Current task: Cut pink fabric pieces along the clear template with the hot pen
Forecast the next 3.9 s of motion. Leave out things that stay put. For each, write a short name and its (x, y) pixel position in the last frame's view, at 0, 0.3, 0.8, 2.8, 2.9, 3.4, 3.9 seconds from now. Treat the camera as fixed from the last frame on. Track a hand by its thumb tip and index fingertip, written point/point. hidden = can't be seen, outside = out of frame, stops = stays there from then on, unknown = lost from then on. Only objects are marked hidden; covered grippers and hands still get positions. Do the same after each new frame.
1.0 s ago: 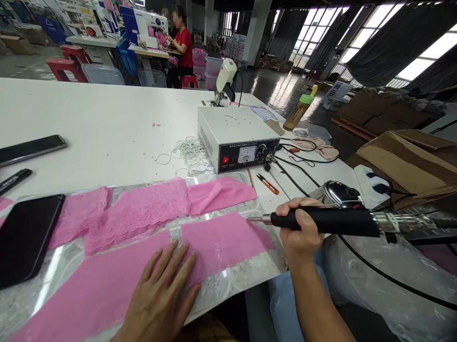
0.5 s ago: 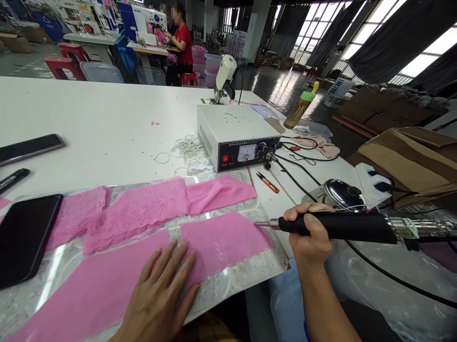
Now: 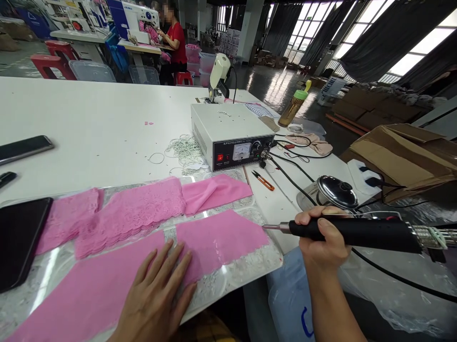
black hot pen: (353, 234) (351, 231) (361, 239) (289, 286) (289, 286) hidden hidden
pink lace and mesh panel: (86, 294) (86, 294) (86, 294) (95, 323) (93, 324) (90, 328) (80, 327)
left hand: (188, 278)/(193, 253) (189, 278)/(193, 253) (187, 279)/(193, 253) (61, 292)/(50, 306) (36, 325)/(28, 336) outside outside

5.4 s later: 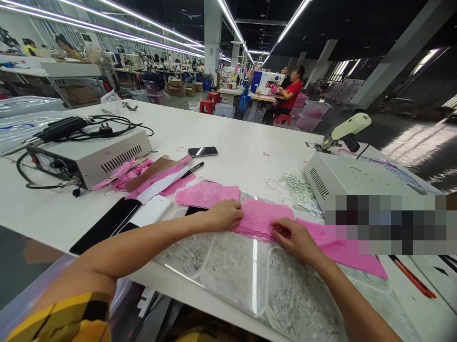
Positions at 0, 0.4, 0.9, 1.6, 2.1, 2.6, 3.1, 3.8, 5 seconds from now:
pink lace piece: (263, 219) (263, 219) (260, 218) (242, 269) stops
pink lace piece: hidden hidden hidden (265, 218) (265, 218) (265, 218) (264, 218) (263, 221) (359, 283)
left hand: (238, 222)/(237, 225) (235, 219)/(233, 224) (243, 208)/(244, 215) (219, 236)/(218, 244) (233, 220)/(230, 224) (232, 223)/(231, 227) (237, 225)/(234, 221) (232, 222)/(232, 225) (310, 274)/(305, 273)
right hand: (274, 231)/(271, 228) (275, 231)/(271, 229) (274, 226)/(272, 222) (274, 262)/(264, 257) (257, 231)/(251, 229) (254, 228)/(250, 230) (251, 226)/(248, 230) (241, 220)/(246, 226) (414, 291)/(409, 298)

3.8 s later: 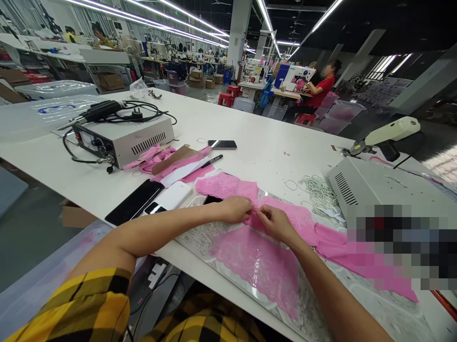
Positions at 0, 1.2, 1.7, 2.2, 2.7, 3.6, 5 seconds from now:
pink lace piece: (282, 218) (386, 294) (380, 327) (381, 333) stops
pink mesh piece: (363, 258) (363, 258) (363, 258) (353, 248) (363, 252) (369, 310) (328, 287)
pink mesh piece: hidden hidden hidden hidden hidden (394, 335) (378, 326)
left hand: (248, 215)/(247, 217) (327, 277)/(320, 275) (336, 262)/(331, 252) (342, 239)/(332, 231) (361, 233)/(349, 229) (319, 278)/(325, 283) (314, 287)/(313, 292)
right hand: (258, 214)/(262, 221) (451, 316)/(442, 321) (396, 297)/(386, 294) (361, 261)/(350, 256) (352, 254)/(349, 256) outside/(354, 338) (378, 294)/(361, 278)

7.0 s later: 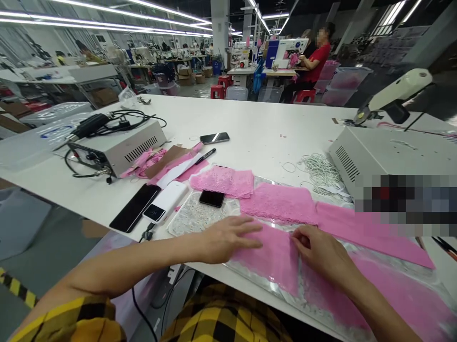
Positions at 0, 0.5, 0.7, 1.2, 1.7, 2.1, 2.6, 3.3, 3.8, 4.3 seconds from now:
pink mesh piece: (266, 254) (263, 249) (250, 241) stops
pink mesh piece: (382, 299) (382, 299) (376, 288) (388, 290) (370, 286) (368, 287) (366, 288) (359, 285) (364, 286) (364, 286)
left hand: (234, 240)/(258, 242) (241, 237)/(245, 244) (308, 264)/(313, 265) (344, 288)/(357, 279) (331, 279)/(352, 291) (329, 287)/(338, 297) (330, 287)/(328, 293) (318, 280)/(310, 282) (399, 330)/(441, 339) (385, 322)/(426, 333)
right hand: (297, 239)/(296, 245) (319, 237)/(312, 232) (392, 258)/(380, 255) (441, 297)/(434, 297) (454, 324)/(448, 321) (450, 336)/(437, 320) (439, 333)/(431, 317) outside/(451, 325) outside outside

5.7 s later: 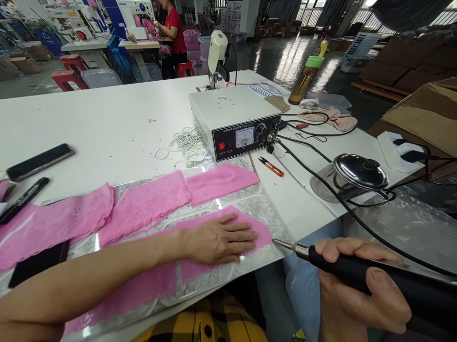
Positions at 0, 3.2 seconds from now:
left hand: (241, 262)/(257, 248) (147, 333)/(168, 295)
right hand: (359, 269)/(359, 258) (230, 315)/(224, 297)

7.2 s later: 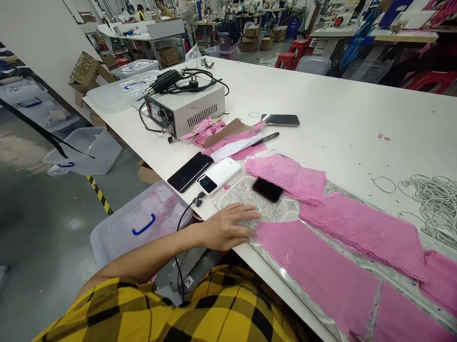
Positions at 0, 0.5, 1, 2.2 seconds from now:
black hot pen: hidden hidden (366, 284) (327, 249)

